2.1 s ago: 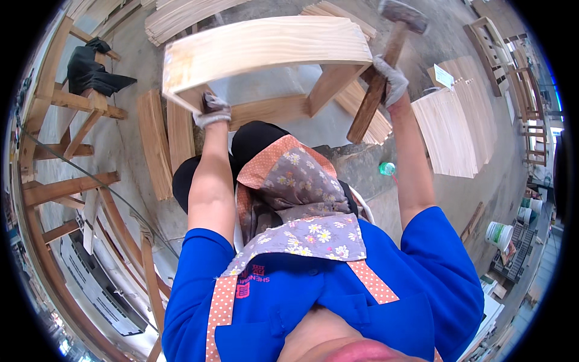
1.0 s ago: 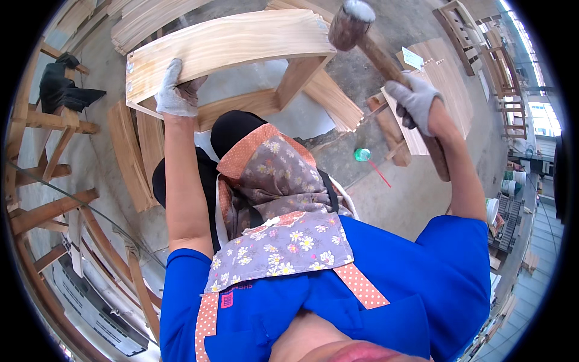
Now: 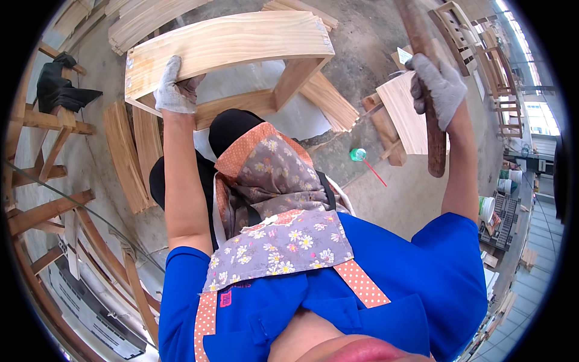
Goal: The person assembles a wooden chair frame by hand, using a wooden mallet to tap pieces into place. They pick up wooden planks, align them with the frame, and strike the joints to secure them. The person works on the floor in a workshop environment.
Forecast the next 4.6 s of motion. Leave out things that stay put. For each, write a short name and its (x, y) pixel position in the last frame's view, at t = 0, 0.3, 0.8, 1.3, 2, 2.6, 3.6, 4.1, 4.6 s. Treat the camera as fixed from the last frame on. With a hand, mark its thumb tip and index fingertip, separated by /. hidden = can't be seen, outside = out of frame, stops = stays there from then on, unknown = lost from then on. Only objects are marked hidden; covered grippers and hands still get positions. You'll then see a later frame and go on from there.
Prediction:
wooden-handled mallet: (425, 56) (382, 67) (403, 46) (422, 35) (383, 58) (437, 46) (366, 58) (224, 37) (194, 15)
left hand: (179, 58)/(178, 51) (178, 57)/(177, 49) (179, 58)/(179, 51) (182, 57)/(181, 50) (185, 57)/(183, 49) (182, 56)/(181, 50) (190, 55)/(198, 60) (189, 69)/(155, 63) (167, 72)/(159, 67)
right hand: (409, 63)/(406, 69) (379, 78)/(383, 86) (389, 45)/(391, 56) (403, 32)/(403, 46) (380, 70)/(384, 79) (414, 61)/(411, 68) (362, 77)/(364, 88) (226, 41)/(240, 57) (165, 19)/(193, 24)

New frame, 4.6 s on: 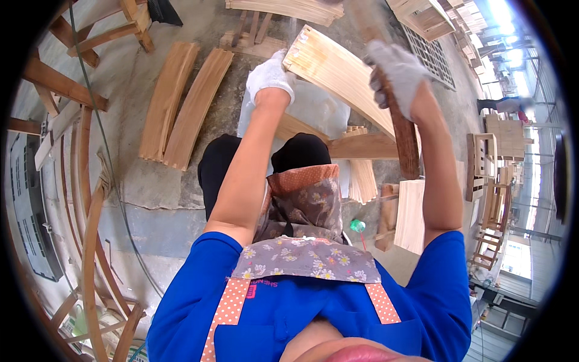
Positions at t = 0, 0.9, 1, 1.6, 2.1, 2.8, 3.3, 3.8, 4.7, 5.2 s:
light wooden rectangular frame: (351, 81) (336, 75) (364, 91) (356, 85) (341, 81) (353, 73) (342, 75) (343, 75) (341, 97) (345, 96)
wooden-handled mallet: (385, 63) (372, 35) (339, 80) (326, 77) (405, 58) (346, 78) (373, 56) (396, 44) (422, 158) (413, 158)
left hand: (292, 65)/(285, 53) (280, 65)/(277, 53) (281, 67)/(279, 55) (279, 67)/(275, 55) (283, 63)/(275, 63) (283, 66)/(277, 63) (280, 67)/(275, 65) (278, 65)/(272, 64) (283, 25)/(268, 23) (275, 31)/(272, 27)
right hand: (371, 45)/(371, 64) (354, 60)/(358, 74) (339, 85)/(346, 97) (321, 87)/(327, 101) (380, 68)/(371, 79) (341, 86)/(349, 98) (358, 42)/(362, 65) (381, 12)/(376, 38) (421, 178)/(399, 176) (407, 182)/(389, 180)

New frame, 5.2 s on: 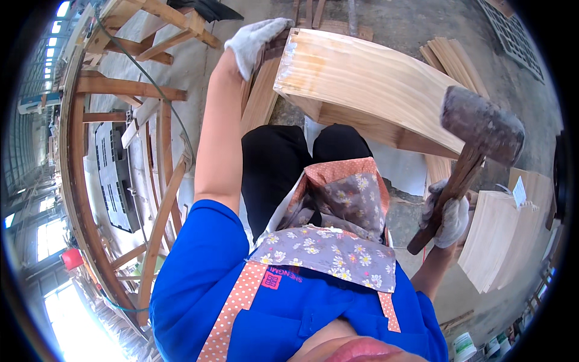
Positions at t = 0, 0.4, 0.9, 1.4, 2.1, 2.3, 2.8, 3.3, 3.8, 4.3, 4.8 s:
light wooden rectangular frame: (375, 86) (396, 88) (397, 83) (399, 76) (397, 72) (397, 70) (397, 70) (397, 67) (401, 69) (375, 62) (406, 61)
wooden-handled mallet: (466, 167) (401, 161) (377, 131) (375, 126) (405, 166) (406, 173) (404, 175) (408, 183) (404, 111) (380, 51) (345, 66)
left hand: (285, 29)/(290, 23) (330, 70)/(305, 51) (332, 64)/(317, 51) (332, 60)/(317, 49) (314, 71)/(300, 49) (306, 68)/(299, 53) (283, 31)/(294, 34) (302, 31)/(301, 30) (325, 55)/(314, 50) (328, 54)/(319, 48) (327, 52)/(313, 45)
right hand: (449, 200)/(435, 192) (401, 186)/(404, 181) (359, 113)/(367, 112) (349, 108)/(354, 109) (395, 175)/(398, 174) (396, 183)/(400, 182) (394, 187)/(398, 187) (400, 198)/(403, 198) (405, 140)/(401, 137) (345, 54)/(364, 60) (339, 78)/(366, 73)

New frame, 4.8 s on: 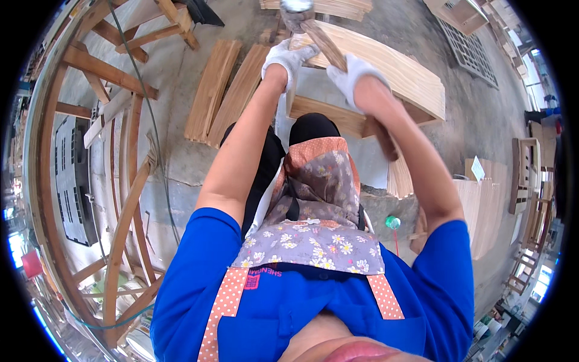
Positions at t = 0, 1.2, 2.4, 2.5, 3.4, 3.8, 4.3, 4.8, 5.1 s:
light wooden rectangular frame: (375, 63) (384, 65) (371, 74) (376, 75) (371, 72) (367, 66) (364, 63) (358, 64) (380, 68)
wooden-handled mallet: (335, 56) (355, 41) (352, 128) (346, 121) (340, 106) (376, 158) (376, 191) (376, 178) (383, 188)
left hand: (313, 50)/(299, 46) (312, 47)/(300, 44) (326, 52)/(289, 32) (332, 52)/(298, 35) (325, 54)/(305, 49) (290, 18)/(283, 15) (293, 13)/(294, 15) (288, 10)/(281, 14) (337, 19)/outside
right hand: (331, 64)/(349, 64) (338, 31)/(342, 45) (349, 141)/(351, 140) (340, 130)/(343, 129) (328, 105)/(330, 107) (367, 169)/(370, 166) (367, 202)/(370, 201) (368, 192)/(371, 191) (375, 201)/(377, 197)

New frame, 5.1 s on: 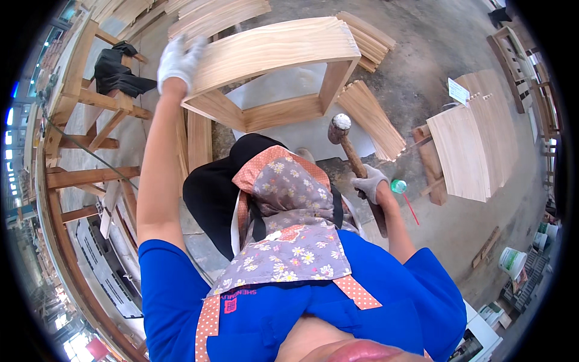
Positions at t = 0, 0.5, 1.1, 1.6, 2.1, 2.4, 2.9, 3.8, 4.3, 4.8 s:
light wooden rectangular frame: (271, 56) (267, 55) (264, 51) (272, 51) (279, 50) (277, 51) (277, 52) (260, 62) (277, 83) (270, 79)
wooden-handled mallet: (356, 163) (339, 141) (326, 98) (329, 132) (339, 115) (350, 146) (411, 95) (406, 148) (389, 146) (382, 144)
left hand: (207, 43)/(186, 37) (265, 78)/(249, 36) (254, 69)/(246, 35) unknown
right hand: (353, 180)/(355, 174) (333, 155)/(336, 152) (311, 95)/(314, 95) (317, 129)/(322, 132) (325, 117)/(331, 108) (345, 166)/(346, 154) (403, 108)/(397, 102) (399, 161)/(393, 153) (381, 161)/(377, 154) (374, 162)/(371, 155)

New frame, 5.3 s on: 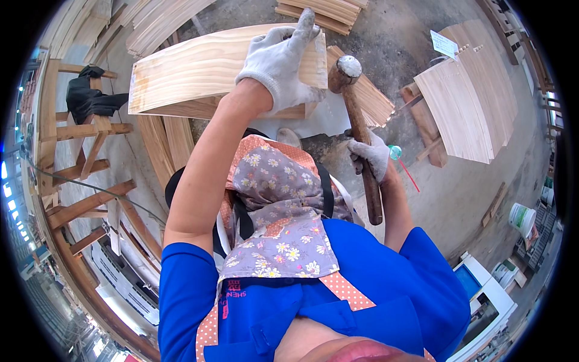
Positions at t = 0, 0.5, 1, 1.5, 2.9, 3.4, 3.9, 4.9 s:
light wooden rectangular frame: (226, 69) (228, 69) (225, 69) (225, 70) (234, 65) (242, 62) (239, 65) (240, 47)
wooden-handled mallet: (357, 125) (353, 131) (351, 134) (351, 136) (353, 141) (354, 145) (351, 152) (363, 149)
left hand: (315, 86)/(311, 12) (315, 85)/(321, 19) (316, 92)/(330, 54) (314, 91)/(299, 24) (142, 61)/(145, 59) (141, 57)/(147, 54) (198, 45)/(184, 41) (182, 28)/(188, 18)
right hand: (351, 144)/(349, 136) (345, 148)/(347, 144) (343, 151)/(346, 147) (343, 152)/(346, 149) (347, 154)/(346, 147) (347, 162)/(348, 156) (344, 165)/(347, 161) (354, 160)/(356, 156)

